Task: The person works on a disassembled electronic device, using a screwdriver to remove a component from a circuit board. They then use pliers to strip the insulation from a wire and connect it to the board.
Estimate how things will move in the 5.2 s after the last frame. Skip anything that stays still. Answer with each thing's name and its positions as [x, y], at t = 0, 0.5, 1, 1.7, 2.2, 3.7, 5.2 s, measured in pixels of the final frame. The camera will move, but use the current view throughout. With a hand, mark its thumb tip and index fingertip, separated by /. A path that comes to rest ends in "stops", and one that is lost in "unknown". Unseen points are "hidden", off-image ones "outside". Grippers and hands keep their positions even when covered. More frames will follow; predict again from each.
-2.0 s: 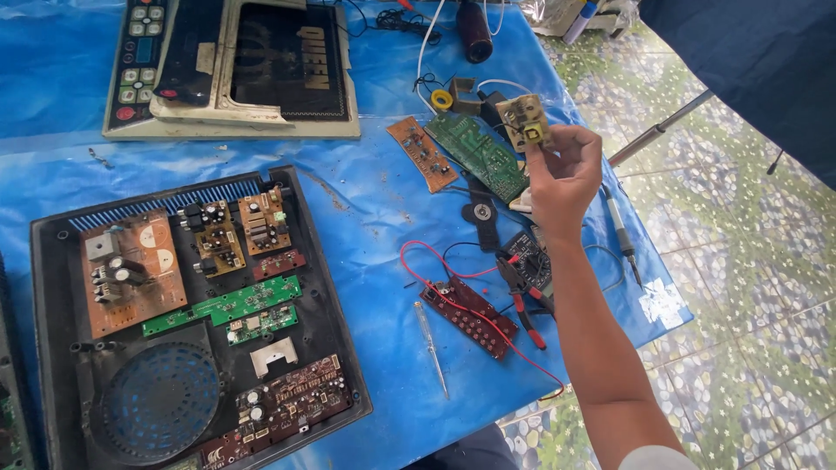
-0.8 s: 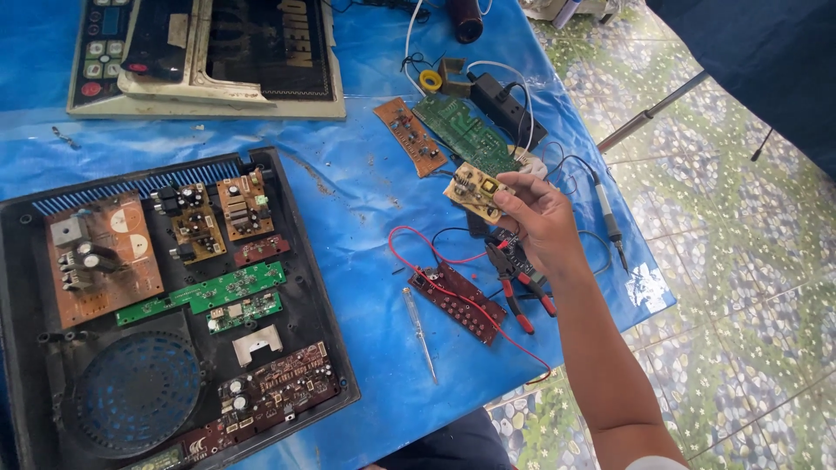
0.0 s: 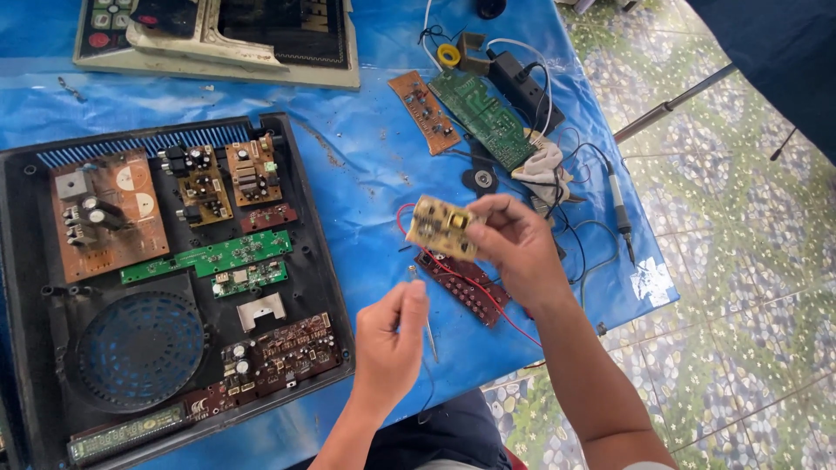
small cream circuit board with yellow transformer: [444, 228] [456, 176] stops
thin black wire: [423, 362] [373, 349] [370, 359] [408, 390] [386, 426] outside [366, 419]
left hand: [420, 293]/[406, 334] [345, 288]/[364, 326] [330, 294]/[349, 328] [381, 435]/outside [359, 458]/outside [320, 441]/outside [357, 452]/[376, 430]
right hand: [471, 230]/[473, 217] [460, 199]/[472, 165] [438, 328]/[426, 328] [468, 300]/[466, 295] [417, 316]/[408, 305] [340, 467]/[319, 441] [392, 397]/[383, 397]

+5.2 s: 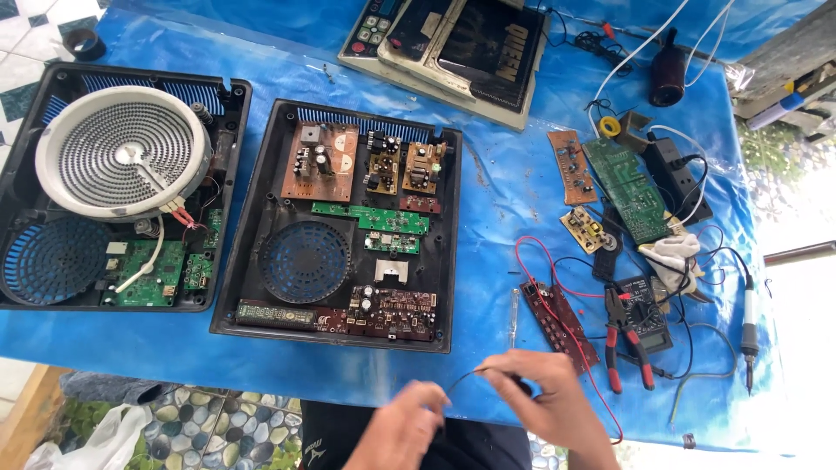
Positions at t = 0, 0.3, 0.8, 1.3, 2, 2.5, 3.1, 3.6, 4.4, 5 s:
thin black wire: [449, 388] [427, 441] [437, 379] [438, 372] [442, 394] [444, 412] [415, 370] [403, 364] [308, 246] [284, 177]
left hand: [430, 413]/[447, 407] [424, 407]/[426, 436] [391, 404]/[389, 439] [381, 405]/[378, 443] [407, 412]/[405, 426] [441, 414]/[412, 431] [409, 376]/[374, 396] [405, 372]/[369, 390] [223, 297]/[238, 324] [213, 242]/[206, 246]
right hand: [484, 375]/[474, 374] [481, 383]/[463, 371] [507, 365]/[494, 354] [518, 342]/[506, 332] [496, 355]/[486, 327] [466, 410]/[457, 402] [438, 377]/[410, 362] [425, 366]/[398, 357] [411, 207]/[400, 207] [357, 115]/[361, 111]

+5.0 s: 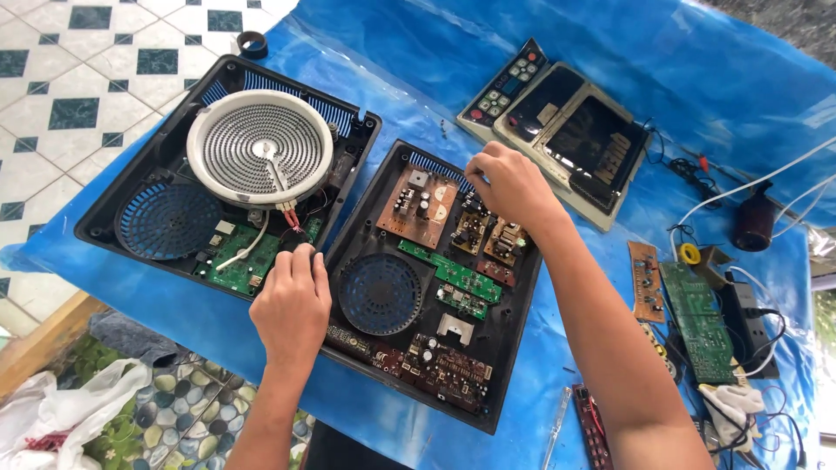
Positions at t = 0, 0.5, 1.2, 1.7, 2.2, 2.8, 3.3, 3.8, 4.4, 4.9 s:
thin black wire: [392, 213] [384, 221] [380, 226] stops
right hand: [470, 178]/[474, 174] [449, 193]/[450, 189] [449, 202]/[443, 199] [448, 207]/[444, 200] [445, 208]/[443, 202] [442, 210]/[443, 207] [444, 212]/[441, 207] [444, 210]/[440, 205] [446, 216]/[445, 209] [445, 215]/[445, 211]

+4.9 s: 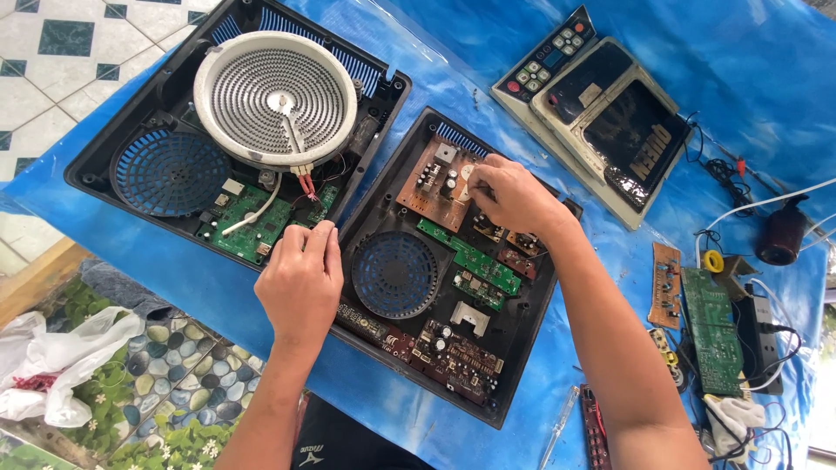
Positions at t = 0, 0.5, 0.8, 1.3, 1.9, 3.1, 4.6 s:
thin black wire: [401, 205] [400, 204] [400, 205] [398, 205] [465, 294] hidden [559, 412]
left hand: [331, 229]/[328, 228] [330, 228]/[327, 228] [331, 228]/[326, 228] [330, 228]/[327, 228] [468, 304]/[472, 279] [583, 428]/[545, 444] [556, 424]/[538, 443]
right hand: [472, 198]/[473, 193] [472, 195]/[472, 190] [470, 196]/[471, 188] [471, 192]/[471, 187] [474, 300]/[467, 304] [595, 426]/[579, 409] [573, 400]/[588, 404]

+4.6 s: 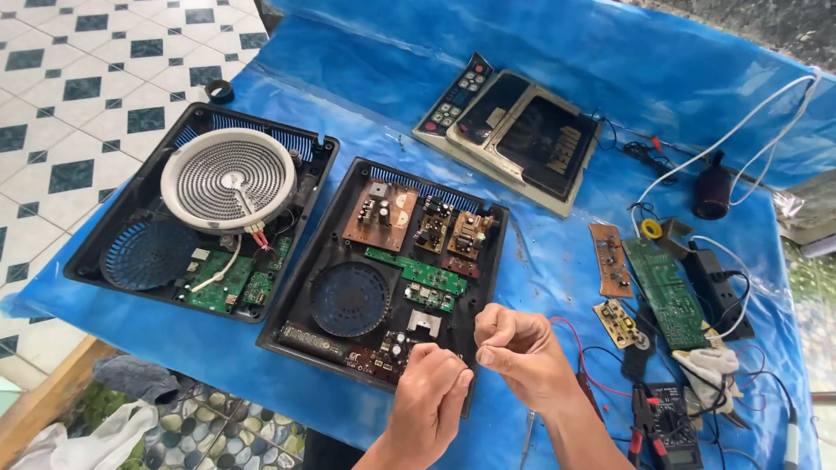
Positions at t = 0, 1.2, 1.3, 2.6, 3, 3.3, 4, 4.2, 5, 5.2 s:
thin black wire: [470, 364] [456, 361] [455, 361] [454, 360] [456, 361] [461, 359] [467, 363] [466, 364] [456, 359] [455, 358]
right hand: [483, 353]/[495, 353] [466, 348]/[464, 340] [461, 348]/[456, 340] [464, 361]/[453, 349] [466, 352]/[457, 350] [470, 345]/[464, 344] [474, 345]/[464, 338] [473, 349]/[463, 352] [467, 353]/[450, 341] [465, 351]/[452, 348]

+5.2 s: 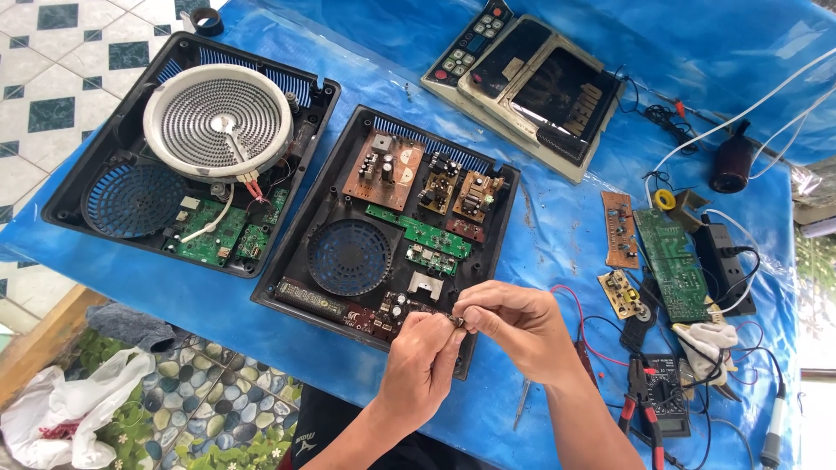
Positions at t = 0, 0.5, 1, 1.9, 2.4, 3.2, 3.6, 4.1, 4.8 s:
thin black wire: [458, 322] [464, 327] [456, 323] [461, 329] [457, 321] [460, 291] [472, 282] [447, 256] [452, 213]
left hand: [457, 333]/[459, 350] [460, 335]/[457, 354] [451, 334]/[451, 352] [456, 335]/[448, 359] [450, 332]/[448, 353] [455, 331]/[445, 362] [456, 349]/[449, 378] [456, 302]/[458, 340] [470, 231]/[484, 249]
right hand: [470, 316]/[457, 312] [475, 304]/[458, 318] [469, 315]/[455, 309] [466, 329]/[468, 320] [471, 308]/[455, 305] [504, 287]/[487, 290] [534, 222]/[519, 203] [425, 183]/[421, 177] [414, 164]/[410, 159]

